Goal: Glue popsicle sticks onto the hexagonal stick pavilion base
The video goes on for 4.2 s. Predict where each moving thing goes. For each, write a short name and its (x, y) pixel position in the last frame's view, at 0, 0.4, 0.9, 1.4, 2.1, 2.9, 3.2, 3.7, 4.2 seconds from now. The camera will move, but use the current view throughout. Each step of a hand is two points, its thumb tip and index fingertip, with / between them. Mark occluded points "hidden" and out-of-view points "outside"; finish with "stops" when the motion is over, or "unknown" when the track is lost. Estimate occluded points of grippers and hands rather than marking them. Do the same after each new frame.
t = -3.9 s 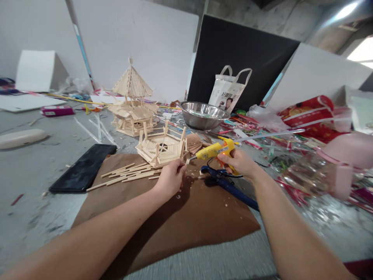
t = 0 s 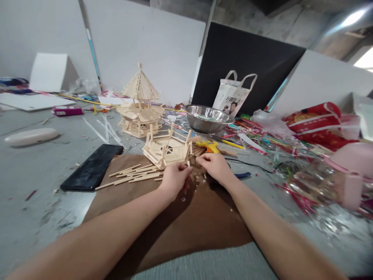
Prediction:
left hand: (193, 168)/(189, 173) (191, 169)/(190, 175) (194, 181)/(189, 174) stops
right hand: (196, 157)/(196, 162) (188, 167)/(185, 170) (196, 158)/(195, 160) (190, 160)/(192, 164) (189, 158)/(191, 163) stops

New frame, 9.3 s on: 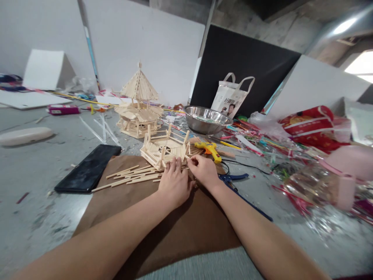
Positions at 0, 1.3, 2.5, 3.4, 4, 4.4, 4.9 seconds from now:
short wooden stick: hidden hidden hidden (162, 174) (161, 176) (165, 177) (184, 167)
left hand: (194, 181)/(185, 169) (226, 240)/(212, 227) (140, 171)/(141, 174) (143, 173)/(145, 175) (148, 176)/(148, 177) (152, 177)/(152, 178) (155, 177)/(152, 178)
right hand: (189, 160)/(190, 161) (189, 172)/(183, 170) (178, 179)/(172, 174) (178, 178)/(174, 176) (171, 178)/(172, 179) (180, 177)/(175, 178) (183, 180)/(184, 182)

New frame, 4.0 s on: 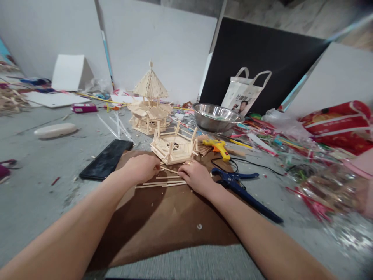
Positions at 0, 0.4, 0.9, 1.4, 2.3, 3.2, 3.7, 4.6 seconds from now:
short wooden stick: (170, 170) (173, 171) (192, 162) (185, 163) (178, 160) (178, 160) (179, 163) (180, 167)
left hand: (158, 169)/(158, 171) (161, 171)/(161, 172) (164, 171)/(161, 172) (174, 174)/(169, 182) (178, 168)/(178, 171) (179, 168)/(178, 171) (174, 170)/(172, 176) (149, 167)/(150, 170)
right hand: (179, 173)/(180, 174) (188, 173)/(182, 173) (190, 175)/(191, 176) (183, 165)/(180, 167) (180, 159)/(179, 163) (180, 157)/(180, 162) unknown

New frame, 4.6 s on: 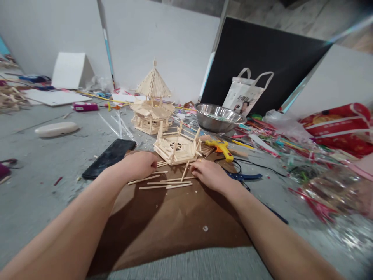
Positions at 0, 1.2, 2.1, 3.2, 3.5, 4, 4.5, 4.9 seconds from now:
long wooden stick: hidden hidden (177, 174) (193, 159) stops
left hand: (153, 168)/(153, 171) (165, 180)/(165, 187) (167, 171)/(161, 176) (181, 168)/(183, 168) (180, 167)/(184, 166) stops
right hand: (195, 171)/(192, 172) (197, 172)/(192, 173) (195, 172)/(193, 174) (206, 159)/(207, 157) (206, 159)/(206, 156) (206, 158)/(206, 156) (203, 158)/(204, 153) (202, 156)/(205, 153)

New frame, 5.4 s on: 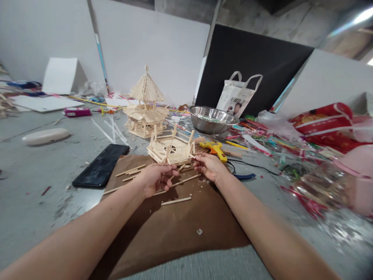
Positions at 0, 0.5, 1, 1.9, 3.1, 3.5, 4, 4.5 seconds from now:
dark blue cutting pliers: (244, 178) (244, 178) (244, 178) (244, 178) (236, 187) (239, 165) (201, 171) (200, 174)
long wooden stick: (184, 159) (184, 159) (195, 160) (176, 177) (182, 168) (183, 166) (182, 161) (185, 169)
left hand: (173, 168)/(176, 167) (173, 168)/(176, 167) (186, 174)/(186, 178) (185, 167)/(185, 173) (188, 170)/(185, 175) (188, 167)/(185, 174) (185, 165)/(185, 169) (187, 171)/(183, 180)
right hand: (195, 157)/(198, 154) (196, 158)/(198, 154) (203, 154)/(207, 149) (185, 164)/(187, 147) (243, 199)/(233, 177) (246, 180)/(235, 165) (209, 186)/(202, 166) (206, 189)/(201, 169)

